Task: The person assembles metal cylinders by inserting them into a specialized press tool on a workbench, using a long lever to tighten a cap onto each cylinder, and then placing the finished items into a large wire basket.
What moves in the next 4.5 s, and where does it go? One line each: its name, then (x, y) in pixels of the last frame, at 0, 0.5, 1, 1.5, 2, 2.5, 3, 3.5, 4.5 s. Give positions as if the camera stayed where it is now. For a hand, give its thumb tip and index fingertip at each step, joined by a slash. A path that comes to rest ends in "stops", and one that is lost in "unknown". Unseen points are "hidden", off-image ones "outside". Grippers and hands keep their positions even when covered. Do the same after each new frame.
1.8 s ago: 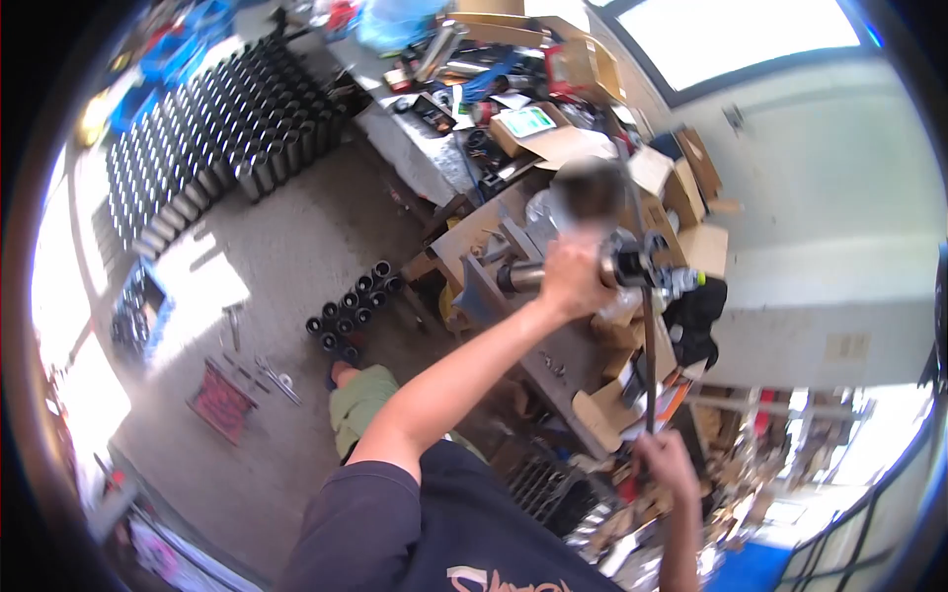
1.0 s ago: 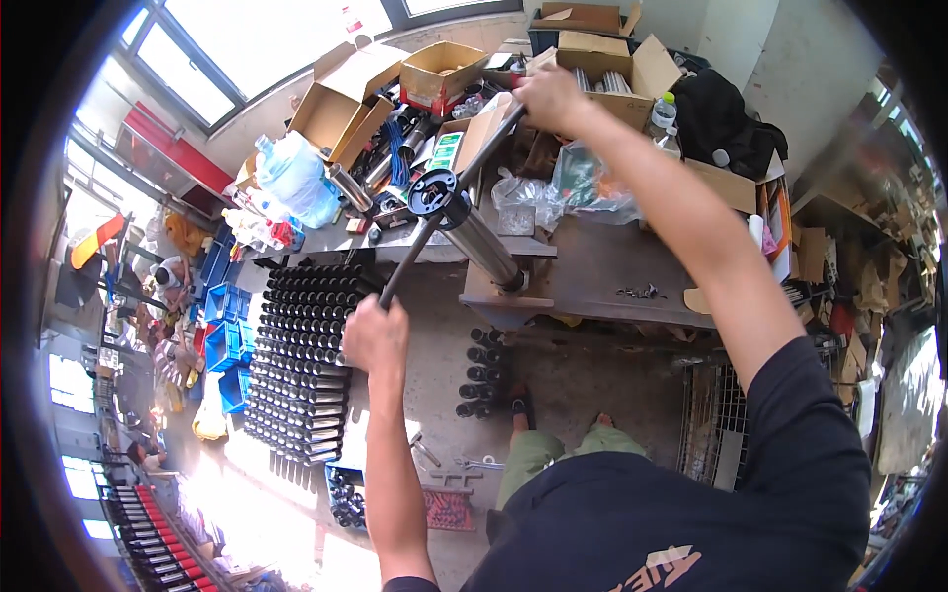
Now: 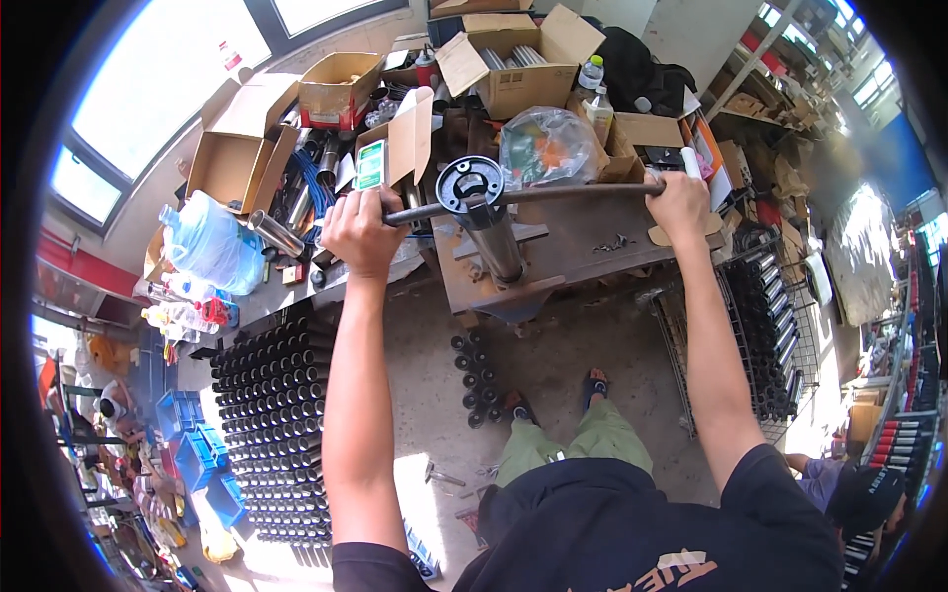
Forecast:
long metal rod: (521, 195) (518, 227) (522, 222) (516, 179) (508, 185) (505, 197) (523, 206) (674, 254) (624, 256)
steel cylinder with black caps: (490, 229) (481, 237) (480, 240) (506, 231) (501, 228) (488, 234) (493, 225) (468, 275) (581, 319)
left hand: (386, 189)/(377, 208) (376, 157)/(363, 180) (401, 174)/(377, 200) (414, 212)/(397, 209) (424, 238)/(411, 234) (380, 193)/(367, 207) (532, 283)/(543, 262) (466, 329)/(427, 275) (532, 337)/(607, 306)
right hand: (650, 179)/(662, 193) (648, 277)/(666, 283) (650, 262)/(661, 261) (626, 177)/(634, 184) (608, 153)/(614, 152) (642, 198)/(648, 201) (642, 209)/(652, 219) (702, 309)/(709, 317) (651, 336)/(661, 339)

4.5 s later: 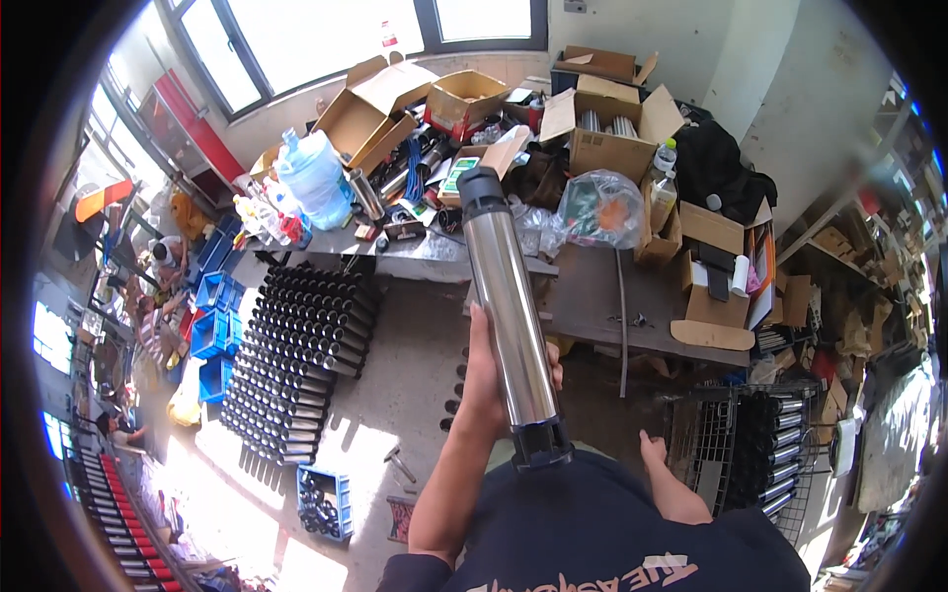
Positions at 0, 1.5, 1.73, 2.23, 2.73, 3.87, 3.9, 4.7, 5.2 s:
steel cylinder with black caps: (512, 318) (520, 306) (514, 310) (490, 314) (486, 315) (507, 308) (509, 310) (645, 382) (749, 399)
left hand: (466, 309)/(541, 321) (489, 297)/(545, 315) (482, 304)/(535, 293) (449, 310)/(515, 315) (452, 297)/(507, 312) (486, 279)/(537, 295) (487, 280)/(538, 294) (603, 425)/(626, 381) (748, 363)/(760, 400)
right hand: (641, 431)/(651, 441) (628, 449)/(634, 452) (624, 451)/(629, 455) (612, 460)/(616, 464) (580, 436)/(585, 439) (603, 461)/(607, 465) (604, 462)/(608, 466) (713, 308)/(701, 292) (703, 465)/(689, 471)

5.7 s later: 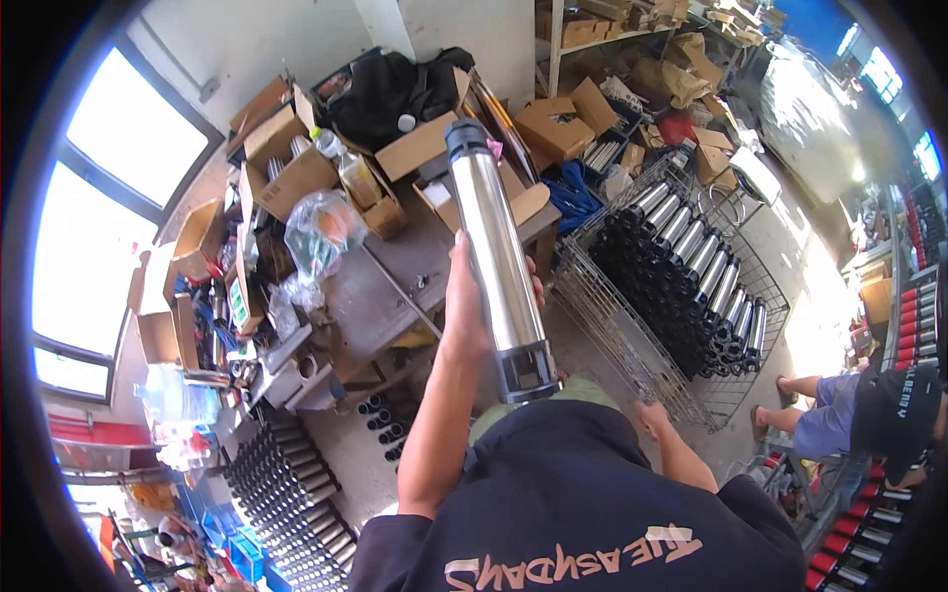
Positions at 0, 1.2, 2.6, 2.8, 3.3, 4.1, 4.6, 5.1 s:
long metal rod: (403, 292) (403, 292) (403, 292) (403, 292) (403, 292) (403, 292) (428, 329) (401, 294)
steel cylinder with black caps: (496, 259) (414, 275) (412, 243) (494, 228) (707, 329) hidden hidden hidden
steel cylinder with black caps: hidden hidden hidden hidden hidden hidden (422, 457) (401, 504)
left hand: (457, 234)/(519, 246) (373, 252)/(432, 253) (404, 270)/(451, 266) (517, 270)/(493, 240) (566, 325)/(562, 307) (449, 482)/(450, 490) (434, 453)/(427, 464) (456, 551)/(427, 553)
right hand: (634, 403)/(636, 414) (580, 376)/(585, 383) (536, 350)/(532, 344) (490, 348)/(491, 314) (677, 360)/(677, 365) (534, 362)/(546, 353) (473, 326)/(479, 322) (490, 326)/(497, 334)

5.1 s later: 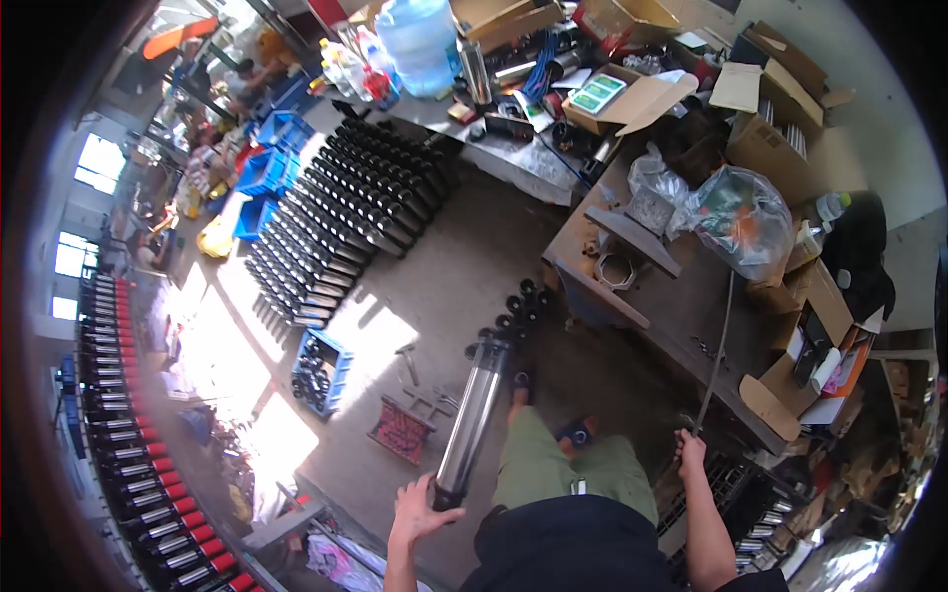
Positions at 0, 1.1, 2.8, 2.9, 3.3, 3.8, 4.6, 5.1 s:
long metal rod: (720, 352) (723, 398) (681, 66) (734, 60) (740, 189) (648, 150) (719, 200) (714, 240)
steel cylinder with black caps: (471, 420) (644, 200) (649, 223) (686, 237) (689, 236) (598, 205) (640, 209) (639, 213)
left hand: (456, 512)/(428, 475) (682, 221)/(652, 177) (795, 211)/(789, 233) (763, 218)/(748, 247) (668, 244)/(629, 276) (509, 123)/(483, 137) (587, 110)/(571, 114) (623, 154)/(616, 168)
right hand: (684, 427)/(677, 434) (662, 488)/(654, 503) (533, 31)/(533, 28) (620, 11)/(624, 14) (759, 79)/(769, 87) (811, 167)/(809, 185) (873, 321)/(860, 332) (830, 415)/(811, 430)

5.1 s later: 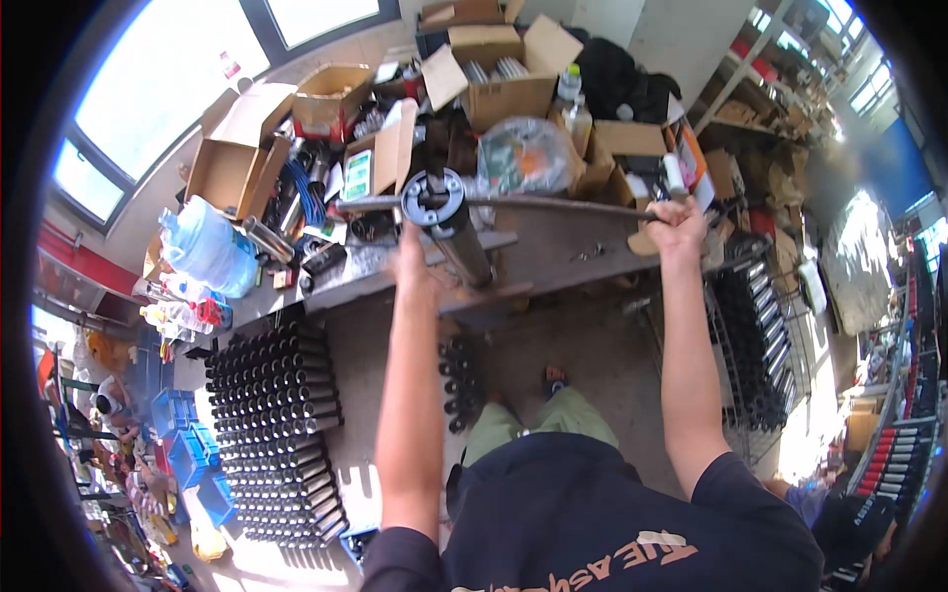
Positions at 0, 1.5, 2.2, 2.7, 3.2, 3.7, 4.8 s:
long metal rod: (507, 201) (544, 254) (539, 267) (533, 252) (540, 264) (549, 271) (572, 305)
steel cylinder with black caps: (453, 234) (461, 240) (457, 252) (479, 248) (485, 264) (485, 258) (498, 281)
left hand: (411, 211)/(415, 223) (423, 270)/(508, 243) (417, 259)/(481, 227) (440, 262)/(502, 235) (541, 326)/(527, 284) (553, 311)/(483, 274) (457, 277)/(511, 253)
right hand: (689, 195)/(686, 217) (582, 307)/(584, 317) (583, 309)/(583, 314) (562, 299)/(566, 295) (575, 317)/(583, 332) (583, 323)/(593, 339) (612, 356)/(623, 372)

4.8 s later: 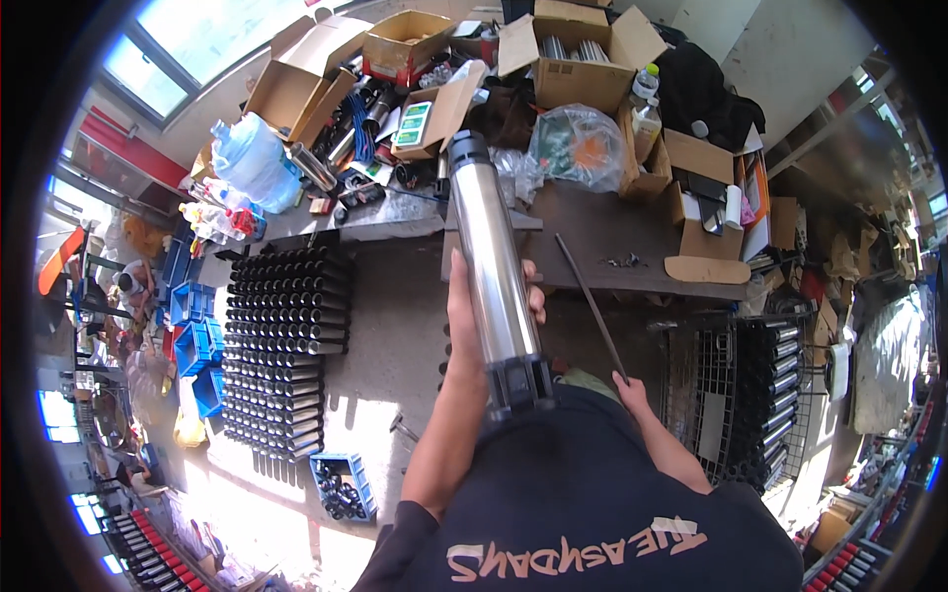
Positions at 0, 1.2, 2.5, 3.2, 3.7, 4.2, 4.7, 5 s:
steel cylinder with black caps: (493, 269) (526, 250) (525, 248) (502, 267) (486, 265) (494, 267) (481, 249) (485, 239)
left hand: (453, 254)/(517, 244) (504, 306)/(550, 283) (540, 292)/(513, 225) (459, 239)/(519, 245) (434, 262)/(507, 250) (458, 252)/(516, 267) (448, 258)/(513, 260) (523, 301)/(490, 245)

